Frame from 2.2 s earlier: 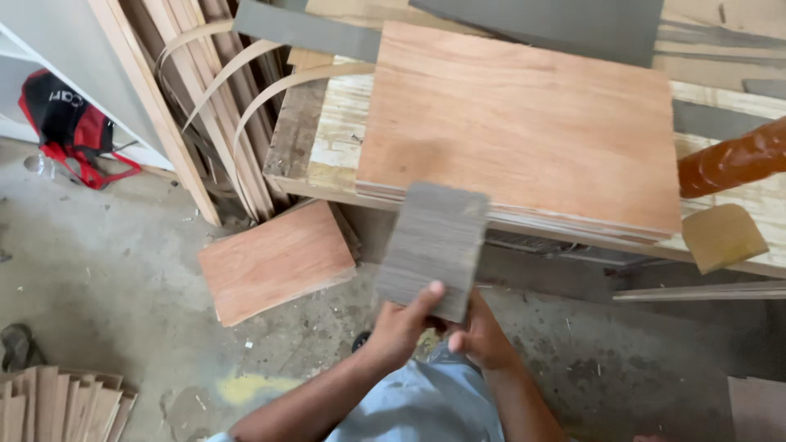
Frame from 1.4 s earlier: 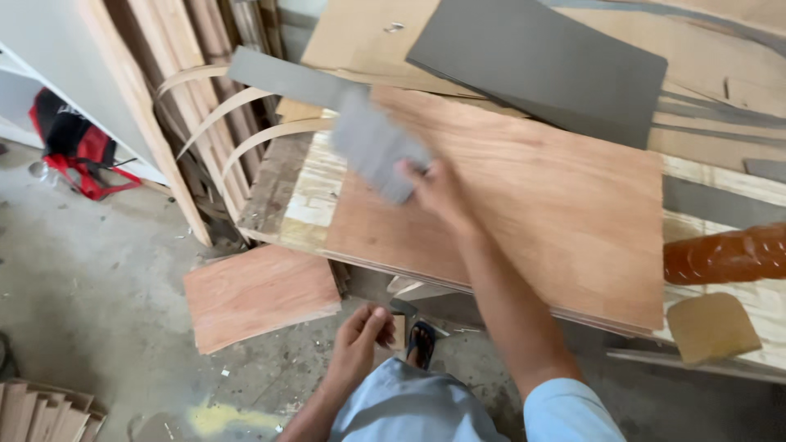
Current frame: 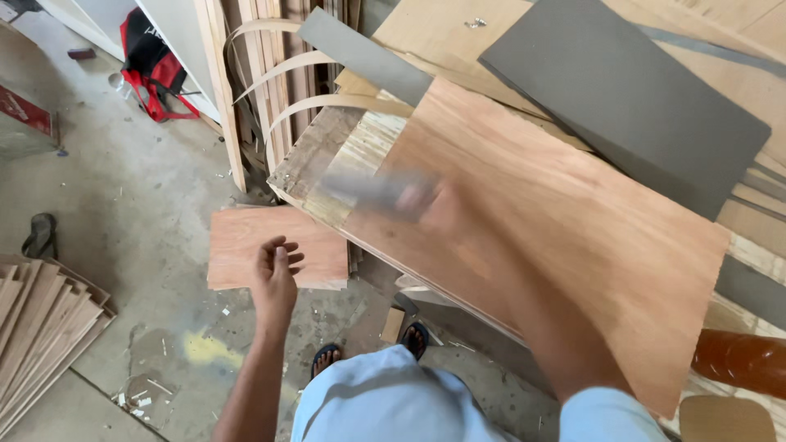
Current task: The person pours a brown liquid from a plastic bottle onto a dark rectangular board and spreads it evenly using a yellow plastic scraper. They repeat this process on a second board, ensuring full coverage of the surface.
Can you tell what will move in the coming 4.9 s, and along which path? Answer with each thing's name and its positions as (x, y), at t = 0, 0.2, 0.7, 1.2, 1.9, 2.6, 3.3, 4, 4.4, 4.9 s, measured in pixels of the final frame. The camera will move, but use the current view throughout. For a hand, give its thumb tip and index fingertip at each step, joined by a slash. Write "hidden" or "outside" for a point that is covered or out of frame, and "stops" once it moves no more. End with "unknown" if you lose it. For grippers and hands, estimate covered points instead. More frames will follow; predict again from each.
gray wood-grain scraper card: (375, 192) (498, 124) (705, 208) (669, 308) (604, 220) (621, 276) (667, 317) (565, 241) (553, 195) (449, 141)
dark gray laminate sheet: (624, 101) (624, 101) (624, 101) (624, 101) (624, 101) (635, 90) (733, 14) (532, 229) (532, 236) (532, 236)
left hand: (280, 258)/(285, 247) (291, 261)/(296, 254) (372, 176)/(364, 163) (436, 138)/(405, 131) (488, 238)/(491, 195) (589, 156)/(587, 136) (741, 62)/(745, 64) (477, 327)/(491, 316) (453, 318)/(463, 307) (443, 329)/(454, 300)
right hand: (410, 208)/(411, 203) (483, 135)/(501, 135) (695, 238)/(687, 260) (686, 352)/(688, 341) (610, 264)/(605, 262) (642, 321)/(628, 318) (710, 379)/(701, 350) (572, 281)/(577, 279) (574, 245)/(569, 282) (470, 201)/(460, 185)

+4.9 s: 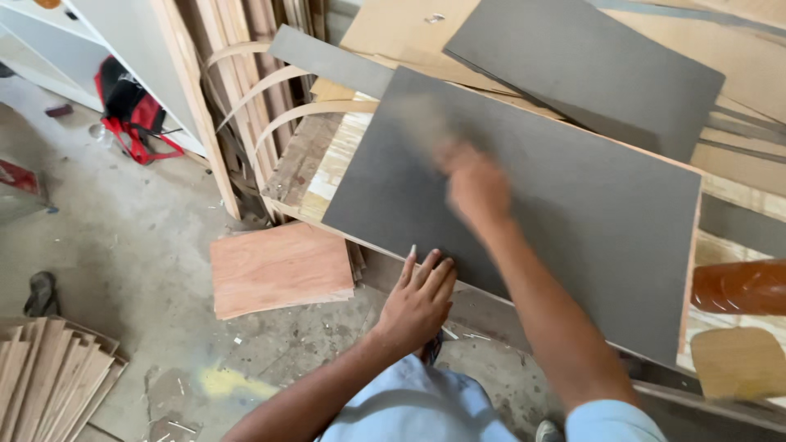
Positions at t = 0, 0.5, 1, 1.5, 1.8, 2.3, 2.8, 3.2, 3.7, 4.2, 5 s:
gray wood-grain scraper card: (427, 129) (294, 245) (708, 222) outside (670, 395) (679, 396) (678, 396) (671, 393) (703, 376) (582, 185) (586, 170)
dark gray laminate sheet: (522, 211) (522, 211) (522, 211) (522, 211) (525, 198) (530, 196) (525, 199) stops
left hand: (452, 307)/(457, 277) (450, 306)/(453, 283) (466, 285)/(467, 269) (438, 179)/(426, 166) (357, 160)/(353, 173) (372, 165)/(366, 171) (553, 120)/(555, 111) (557, 127)/(548, 125) (542, 294)/(543, 267) (509, 287)/(516, 282) (527, 311)/(521, 283)
right hand: (457, 181)/(445, 169) (338, 255)/(351, 258) (695, 260)/(685, 291) (759, 403)/(710, 402) (694, 324)/(688, 322) (682, 320)/(681, 323) (679, 319)/(680, 335) (677, 320)/(676, 336) (718, 293)/(715, 299) (552, 134)/(560, 124) (607, 98)/(612, 105)

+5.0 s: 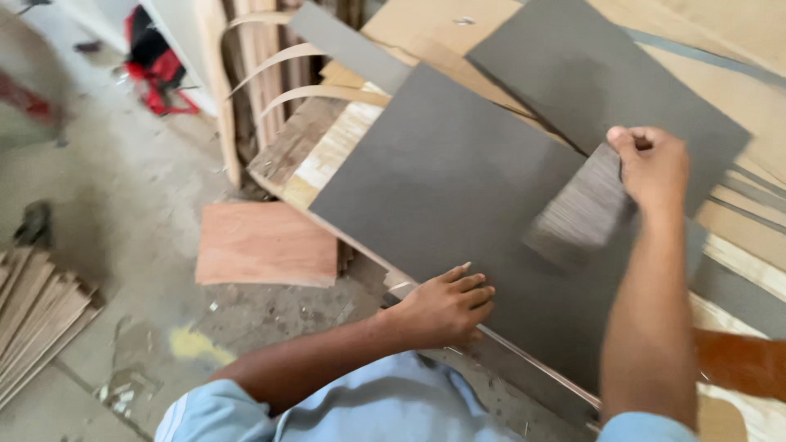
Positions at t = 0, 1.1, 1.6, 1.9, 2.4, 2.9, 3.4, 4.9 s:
gray wood-grain scraper card: (582, 209) outside outside outside outside outside (758, 423) hidden
plastic bottle of amber glue: (743, 366) outside outside outside (575, 109) (631, 133) (468, 80) outside
left hand: (488, 342)/(488, 313) outside outside unknown
right hand: (616, 139)/(621, 147) outside outside outside outside outside (758, 439)/outside unknown

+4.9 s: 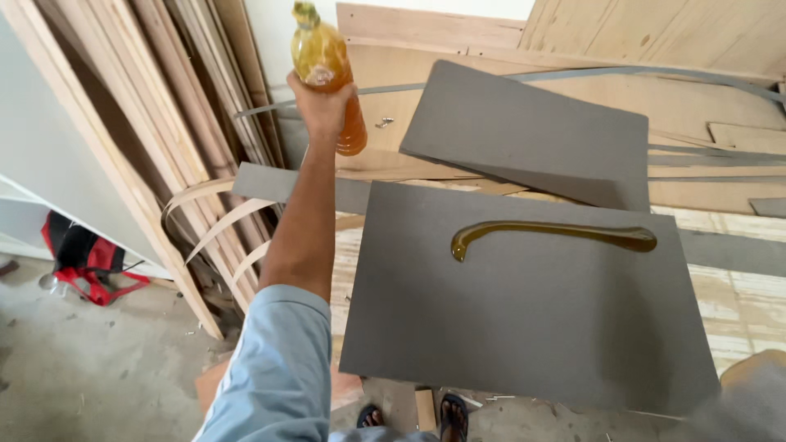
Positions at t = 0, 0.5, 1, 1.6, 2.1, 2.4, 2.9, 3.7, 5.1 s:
gray wood-grain scraper card: hidden hidden outside (627, 226) (660, 239) (640, 233) (650, 233) (658, 229) (639, 246)
plastic bottle of amber glue: (328, 83) (349, 87) (368, 121) stops
left hand: (357, 88)/(306, 74) (375, 99)/(334, 83) (445, 223)/(412, 178) (576, 404)/(587, 383) (578, 402)/(589, 376) stops

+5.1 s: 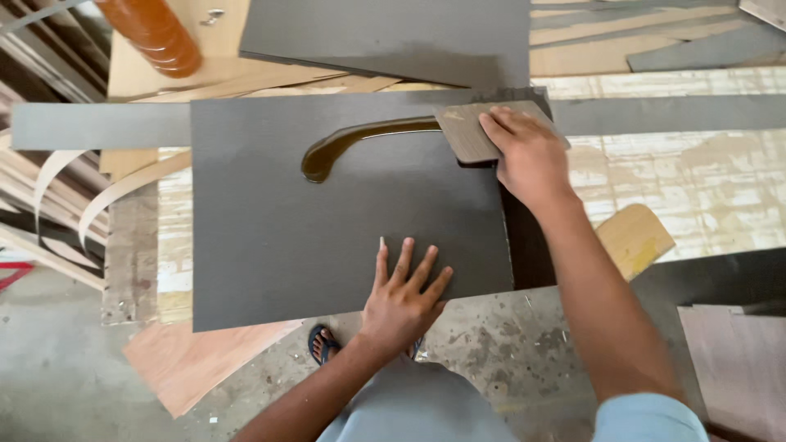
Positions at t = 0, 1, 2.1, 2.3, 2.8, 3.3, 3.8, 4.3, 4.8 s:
gray wood-grain scraper card: (494, 131) (511, 276) (427, 101) (423, 157) (432, 276) (370, 116) (364, 167) (402, 207) (387, 82)
left hand: (442, 304)/(451, 276) (446, 306)/(427, 274) (376, 316)/(379, 273) (374, 316)/(378, 272) (376, 321)/(364, 264) (337, 320)/(329, 276) (336, 320)/(328, 275) (341, 319)/(319, 265) (336, 321)/(319, 268)
right hand: (510, 159)/(484, 126) (538, 312)/(501, 272) (450, 134)/(421, 111) (462, 182)/(426, 164) (471, 305)/(424, 266) (381, 140)/(358, 116) (411, 201)/(381, 183) (428, 235)/(404, 202) (407, 121)/(417, 120)

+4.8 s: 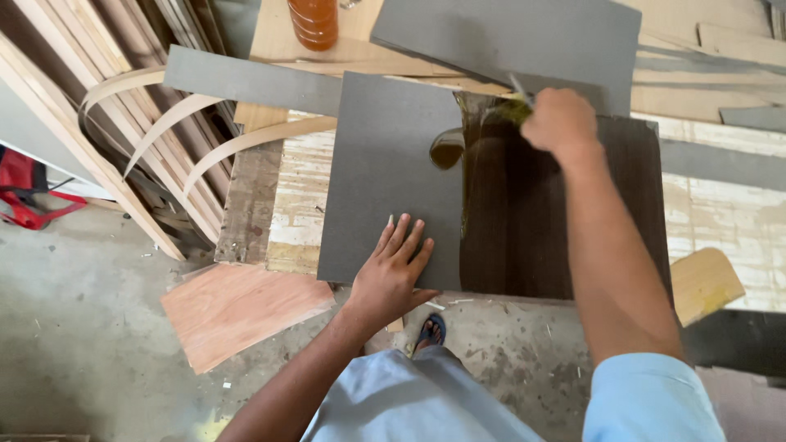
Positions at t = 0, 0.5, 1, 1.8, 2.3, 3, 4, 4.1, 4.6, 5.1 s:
gray wood-grain scraper card: (522, 93) (542, 140) (675, 154) (474, 172) (556, 190) (776, 187) (520, 267) (550, 267) (681, 301) hidden
left hand: (434, 303)/(432, 250) (425, 249)/(407, 227) (414, 240)/(408, 228) (407, 242)/(408, 228) (408, 243)/(410, 229) (407, 241)/(405, 230) (373, 241)/(378, 213) (372, 241)/(379, 214) (370, 245)/(380, 216) (366, 229)/(356, 210)
right hand: (532, 132)/(540, 133) (579, 146)/(532, 154) (715, 165)/(671, 165) (526, 175)/(490, 171) (592, 200)/(552, 203) outside/(740, 193) (550, 279)/(515, 272) (580, 281)/(540, 277) (712, 311)/(681, 310) unknown

